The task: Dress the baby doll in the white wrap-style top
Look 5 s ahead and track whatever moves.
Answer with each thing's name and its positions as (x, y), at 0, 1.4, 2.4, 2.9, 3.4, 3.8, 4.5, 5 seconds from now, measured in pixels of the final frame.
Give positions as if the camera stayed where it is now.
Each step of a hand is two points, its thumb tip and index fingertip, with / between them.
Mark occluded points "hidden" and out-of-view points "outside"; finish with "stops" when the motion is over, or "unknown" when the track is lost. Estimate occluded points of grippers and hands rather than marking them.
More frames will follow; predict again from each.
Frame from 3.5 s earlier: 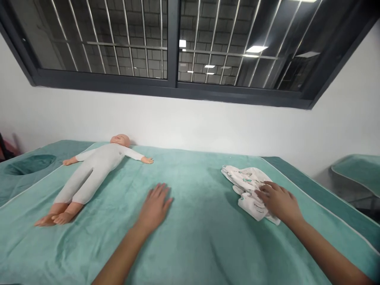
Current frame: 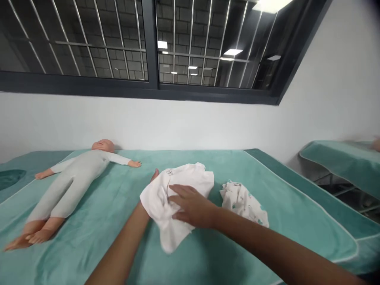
white wrap-style baby top: (177, 198) (132, 197) (155, 190) (170, 210) (169, 190) (168, 189) (167, 186) (165, 185)
left hand: (160, 174)/(169, 174) (96, 157)/(120, 153) (81, 184)/(103, 171) (119, 177)/(115, 181) (138, 173)/(137, 169) (156, 178)/(155, 170) (156, 175)/(154, 167) (125, 178)/(131, 172)
right hand: (174, 219)/(167, 198) (161, 186)/(172, 180) (194, 164)/(187, 163) (199, 172)/(201, 175) (188, 167)/(190, 168) (173, 177)/(177, 168) (176, 169)/(177, 164) (172, 175)/(171, 171)

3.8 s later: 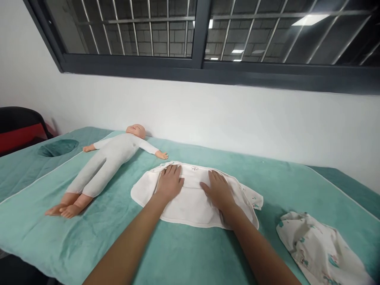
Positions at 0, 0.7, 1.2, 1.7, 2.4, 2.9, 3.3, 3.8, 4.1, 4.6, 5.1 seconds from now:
white wrap-style baby top: (195, 196) (194, 190) (192, 190) (188, 188) (188, 192) (192, 192) (191, 191) (192, 193) (192, 193) (189, 195) (189, 200)
left hand: (182, 179)/(182, 169) (183, 176)/(182, 165) (150, 172)/(157, 166) (141, 181)/(139, 184) (133, 164)/(133, 158) (140, 165)/(140, 162) (136, 167)/(138, 166) (158, 204)/(164, 198) (161, 218)/(171, 216) (163, 221)/(166, 221) (162, 221)/(161, 225)
right hand: (203, 182)/(208, 172) (207, 173)/(209, 166) (202, 181)/(201, 174) (186, 217)/(190, 214) (220, 187)/(221, 188) (248, 184)/(250, 182) (252, 176)/(252, 175) (217, 225)/(217, 217) (219, 220)/(217, 220) (221, 225)/(218, 227) (222, 227)/(220, 227)

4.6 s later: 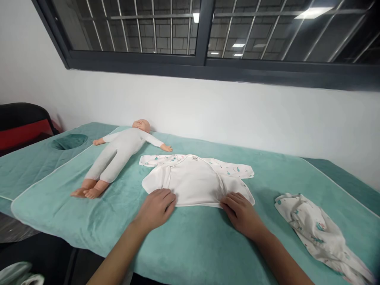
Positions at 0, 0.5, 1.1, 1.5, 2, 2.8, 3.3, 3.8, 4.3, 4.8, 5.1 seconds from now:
left hand: (173, 201)/(175, 202) (172, 201)/(171, 205) (188, 171)/(186, 165) (187, 167)/(184, 161) (188, 167)/(184, 161) (188, 169)/(184, 162) (190, 185)/(188, 175) (186, 205)/(186, 190) (184, 206)/(185, 192) (179, 200)/(184, 189) (170, 175)/(179, 169)
right hand: (223, 204)/(220, 207) (223, 206)/(222, 207) (194, 174)/(198, 165) (198, 167)/(200, 160) (197, 167)/(200, 159) (193, 172)/(194, 163) (194, 182)/(198, 170) (195, 199)/(197, 183) (207, 183)/(209, 172) (208, 187)/(202, 180) (210, 185)/(205, 177)

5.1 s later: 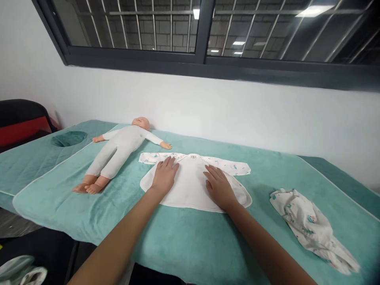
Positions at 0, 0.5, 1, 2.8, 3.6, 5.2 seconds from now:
baby doll with white cloth body: (125, 142) (125, 142) (125, 142) (141, 142) (207, 181) (207, 179)
left hand: (169, 172)/(178, 165) (170, 154)/(169, 152) (174, 160)/(177, 157) (125, 138)/(134, 142) (200, 186)/(194, 179) (173, 154)/(173, 155)
right hand: (209, 181)/(203, 174) (208, 178)/(210, 166) (209, 177)/(213, 168) (149, 116)/(147, 122) (213, 150)/(211, 156) (225, 159)/(229, 172)

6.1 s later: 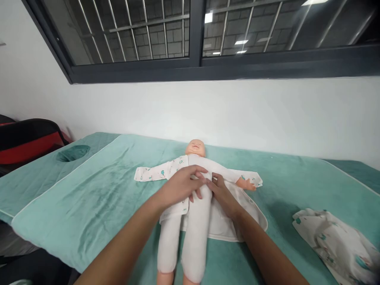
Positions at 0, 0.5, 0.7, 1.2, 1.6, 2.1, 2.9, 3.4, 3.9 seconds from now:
white wrap-style baby top: (199, 198) (200, 197) (201, 196) (204, 199) (213, 204) (213, 204) (223, 197) (211, 193) (197, 189)
left hand: (205, 178)/(209, 172) (182, 205)/(185, 199) (181, 204)/(185, 210) (192, 181)/(195, 179) (221, 180)/(231, 174) (230, 184)/(239, 183) (227, 174)/(229, 173) (225, 174)/(223, 167) (200, 165)/(205, 166)
right hand: (206, 178)/(208, 176) (208, 178)/(207, 173) (209, 179)/(206, 175) (211, 177)/(207, 173) (213, 187)/(205, 172) unknown

